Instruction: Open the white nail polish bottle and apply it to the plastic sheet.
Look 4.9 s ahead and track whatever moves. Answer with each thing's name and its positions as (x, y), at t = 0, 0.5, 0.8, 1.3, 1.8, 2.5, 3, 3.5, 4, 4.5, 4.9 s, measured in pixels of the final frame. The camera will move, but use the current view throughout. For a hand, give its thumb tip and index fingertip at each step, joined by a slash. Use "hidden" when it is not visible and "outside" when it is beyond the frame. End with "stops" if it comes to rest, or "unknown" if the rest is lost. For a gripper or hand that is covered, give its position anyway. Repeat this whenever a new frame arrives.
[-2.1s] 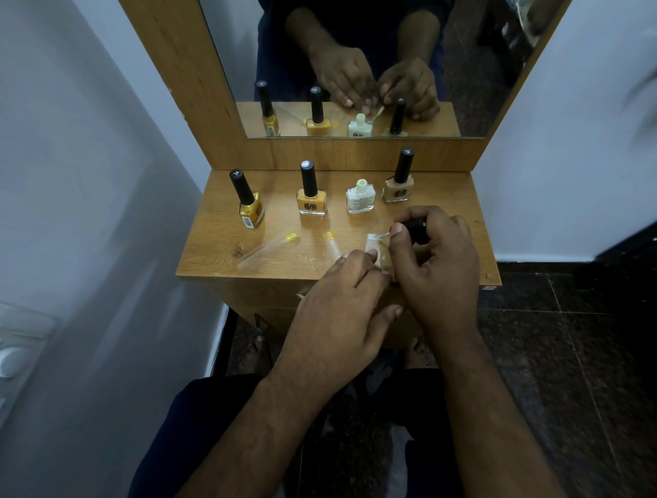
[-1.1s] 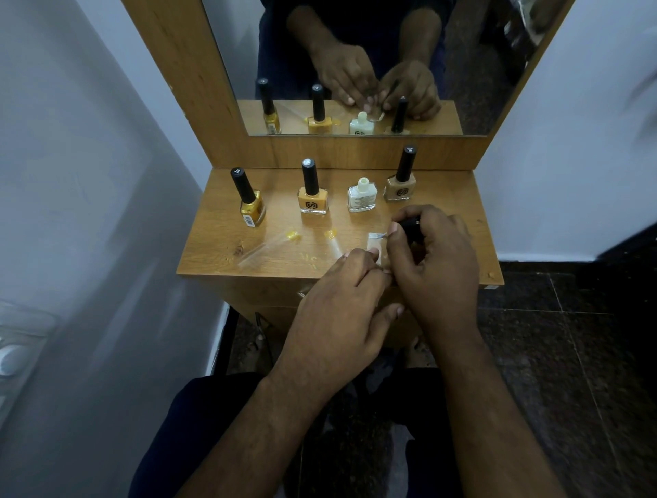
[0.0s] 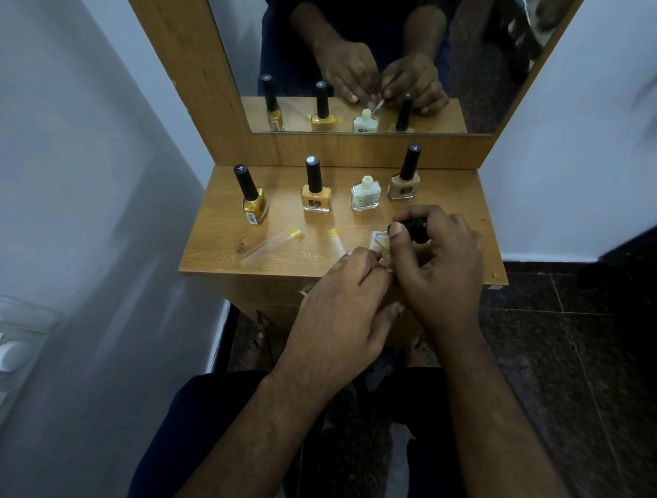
white nail polish bottle: (365, 195) (365, 195) (365, 195) (365, 195) (365, 195) (365, 195) (375, 190) (358, 216) (356, 223) (359, 225) (359, 235)
black brush cap of white polish: (414, 230) (412, 226) (414, 232) (427, 226) (429, 222) (423, 202) (428, 203) (454, 210) (438, 220) (416, 224) (395, 230)
left hand: (397, 304)/(390, 277) (399, 301)/(393, 274) (397, 305)/(389, 276) (413, 302)/(390, 248) (407, 276)/(379, 228) (375, 197)/(356, 151) (373, 193)/(354, 140) (366, 223)/(337, 151) (361, 233)/(338, 160) (362, 241)/(345, 165) (365, 239)/(362, 175)
right hand: (398, 227)/(398, 221) (400, 225)/(401, 217) (399, 228)/(400, 223) (414, 219)/(412, 210) (417, 216)/(414, 207) (413, 201)/(417, 181) (416, 199)/(421, 182) (437, 188)/(426, 198) (419, 202)/(410, 220) (395, 213)/(392, 222) (382, 236)/(377, 229)

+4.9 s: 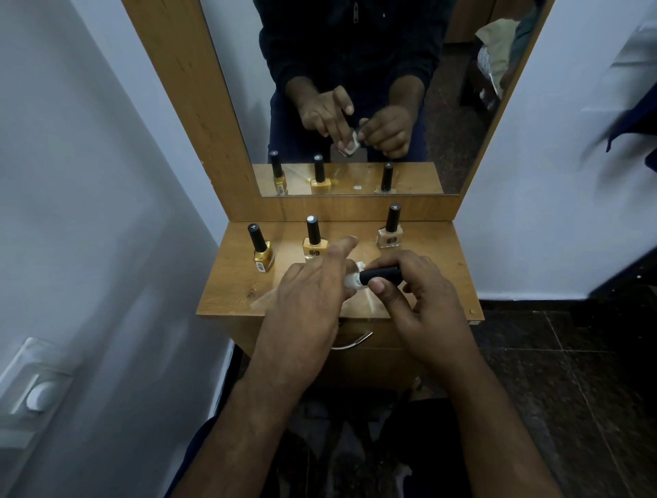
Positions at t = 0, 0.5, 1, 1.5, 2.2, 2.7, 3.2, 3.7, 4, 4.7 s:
white nail polish bottle: (352, 279) (313, 289) (266, 407) (247, 466) (246, 472) (242, 473) (258, 478) (258, 486) (264, 467) (270, 442)
black brush cap of white polish: (381, 275) (352, 291) (287, 410) (263, 478) outside outside outside outside (272, 497) (273, 476)
left hand: (357, 283)/(351, 232) (309, 269)/(307, 258) (254, 380)/(276, 393) (231, 456)/(261, 443) (217, 463)/(255, 441) (216, 463)/(254, 438) (236, 465)/(268, 451) (237, 483)/(269, 456) (246, 465)/(268, 440) (251, 430)/(276, 415)
right hand: (371, 280)/(366, 274) (344, 289)/(336, 292) (296, 422)/(283, 391) (268, 486)/(284, 471) outside outside (282, 490)/outside (290, 475)/outside (288, 489)/outside (280, 472)/(314, 491)

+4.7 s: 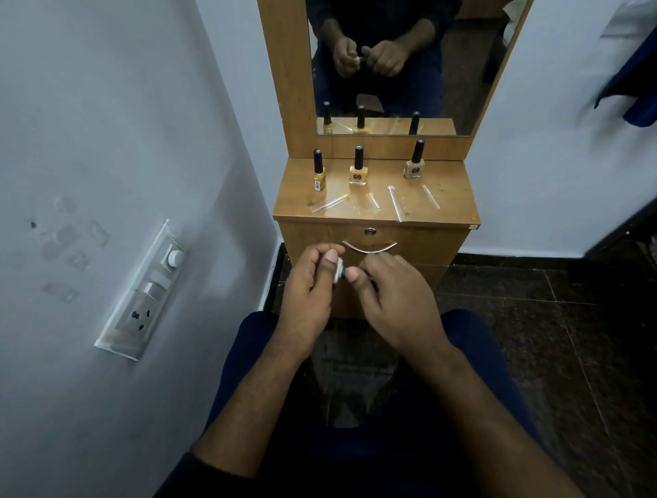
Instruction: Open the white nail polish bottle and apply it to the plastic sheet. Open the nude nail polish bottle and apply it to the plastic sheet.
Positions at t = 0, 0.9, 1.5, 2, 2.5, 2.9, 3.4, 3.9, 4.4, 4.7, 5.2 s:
white nail polish bottle: (338, 270) (345, 270) (391, 207) (386, 168) stops
black brush cap of white polish: (346, 273) (376, 268) (407, 180) (392, 149) stops
nude nail polish bottle: (414, 168) (414, 168) (414, 168) (414, 168) (414, 168) (414, 168) (414, 168) (423, 157) (400, 235) (365, 294) (355, 304)
black brush cap of nude polish: (418, 151) (418, 151) (418, 151) (418, 151) (418, 151) (418, 151) (418, 151) (438, 140) (422, 198) (371, 264) (364, 281)
left hand: (332, 252)/(344, 250) (353, 264)/(349, 244) (388, 215)/(389, 186) (384, 187)/(378, 168) (395, 189)/(392, 172) (428, 220)/(428, 194) (416, 208)/(415, 181) (409, 188)/(405, 159) (424, 234)/(398, 202) (386, 290)/(389, 277) (366, 305)/(352, 283)
right hand: (352, 266)/(368, 289) (370, 256)/(366, 277) (397, 180)/(398, 179) (393, 152)/(392, 138) (434, 146)/(429, 142) (436, 188)/(432, 184) (427, 159)/(435, 142) (428, 146)/(436, 133) (409, 205)/(416, 195) (364, 271)/(361, 257) (361, 275)/(355, 268)

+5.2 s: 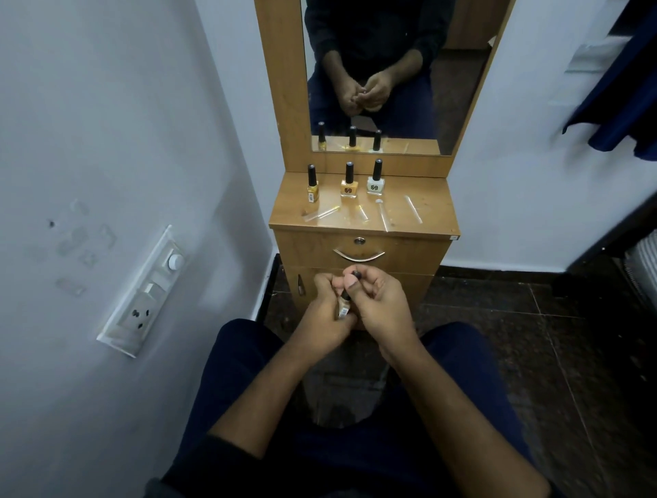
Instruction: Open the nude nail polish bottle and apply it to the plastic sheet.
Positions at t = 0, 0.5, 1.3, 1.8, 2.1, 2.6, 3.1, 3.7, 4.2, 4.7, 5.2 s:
nude nail polish bottle: (344, 307) (357, 276) (343, 270) (321, 295) (334, 272) (319, 295) (332, 263) (336, 274) (329, 276) (331, 287) (331, 288)
black brush cap of nude polish: (351, 284) (368, 263) (349, 274) (330, 295) (330, 294) (331, 292) (353, 273) (344, 275) (345, 272) (363, 280) (355, 280)
left hand: (354, 308)/(341, 287) (371, 277)/(362, 264) (340, 250)/(341, 265) (316, 265)/(325, 295) (343, 266)/(344, 271) (324, 266)/(326, 295) (335, 259)/(342, 252) (329, 238)/(335, 279) (318, 229)/(331, 284) (321, 239)/(336, 291) (323, 241)/(336, 295)
right hand: (348, 278)/(343, 272) (381, 244)/(372, 238) (341, 283)/(348, 292) (333, 295)/(335, 302) (343, 280)/(347, 298) (332, 293)/(333, 293) (361, 255)/(341, 276) (349, 269)/(342, 273) (346, 274)/(336, 263) (336, 273)/(341, 274) (343, 289)/(340, 282)

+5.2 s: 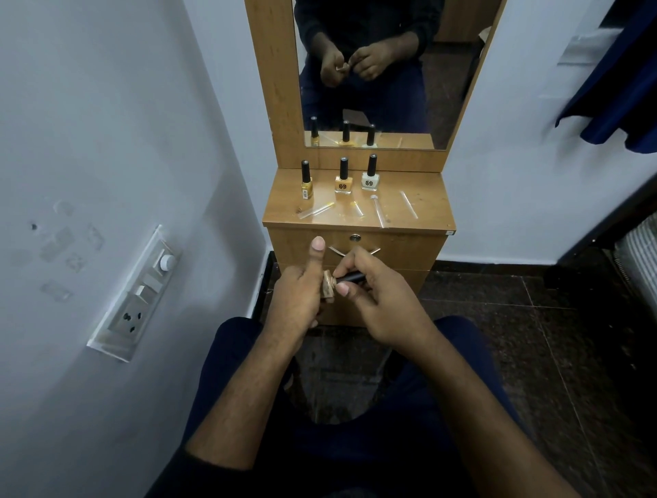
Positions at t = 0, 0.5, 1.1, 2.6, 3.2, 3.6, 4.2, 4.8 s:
nude nail polish bottle: (327, 285) (331, 284) (328, 279) (343, 268) (340, 258) (353, 201) (376, 193) (387, 185)
black brush cap of nude polish: (352, 277) (364, 282) (362, 274) (377, 268) (373, 244) (381, 182) (414, 173) (427, 176)
left hand: (318, 238)/(333, 293) (327, 243)/(329, 294) (320, 241)/(328, 289) (347, 263)/(349, 254) (348, 255)/(346, 246) (359, 198)/(356, 190) (380, 192)/(376, 184) (388, 187)/(382, 178)
right hand: (340, 287)/(337, 280) (340, 270)/(347, 284) (344, 265)/(348, 257) (359, 271)/(359, 260) (359, 252)/(363, 237) (369, 184)/(368, 180) (406, 170)/(403, 171) (421, 172)/(419, 173)

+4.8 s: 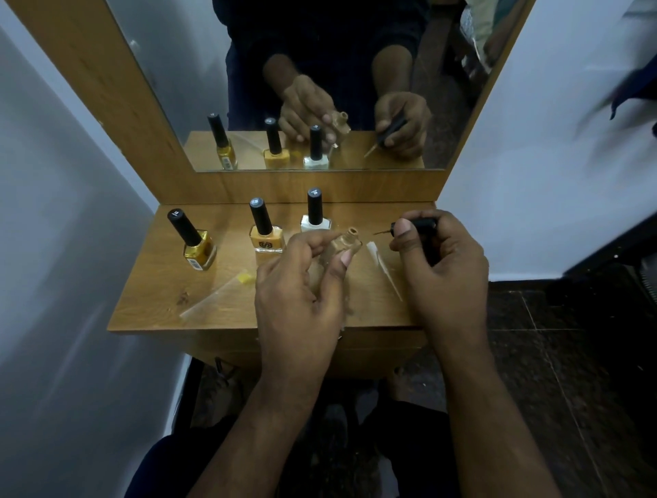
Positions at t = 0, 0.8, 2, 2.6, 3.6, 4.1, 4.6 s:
nude nail polish bottle: (344, 245) (383, 286) (362, 252) (353, 248) stops
clear plastic strip: (384, 269) (384, 269) (384, 269) (384, 269) (369, 273) (374, 279) (373, 279)
left hand: (345, 254)/(334, 235) (378, 298)/(371, 278) (372, 264)/(351, 248) (371, 260)/(336, 236) (379, 329)/(370, 308) (382, 341)/(372, 318) (377, 345)/(374, 318)
right hand: (405, 220)/(402, 219) (399, 222)/(397, 225) (400, 220)/(398, 225) (412, 218)/(410, 224) (407, 218)/(405, 236) (406, 230)/(404, 248) (397, 230)/(403, 246)

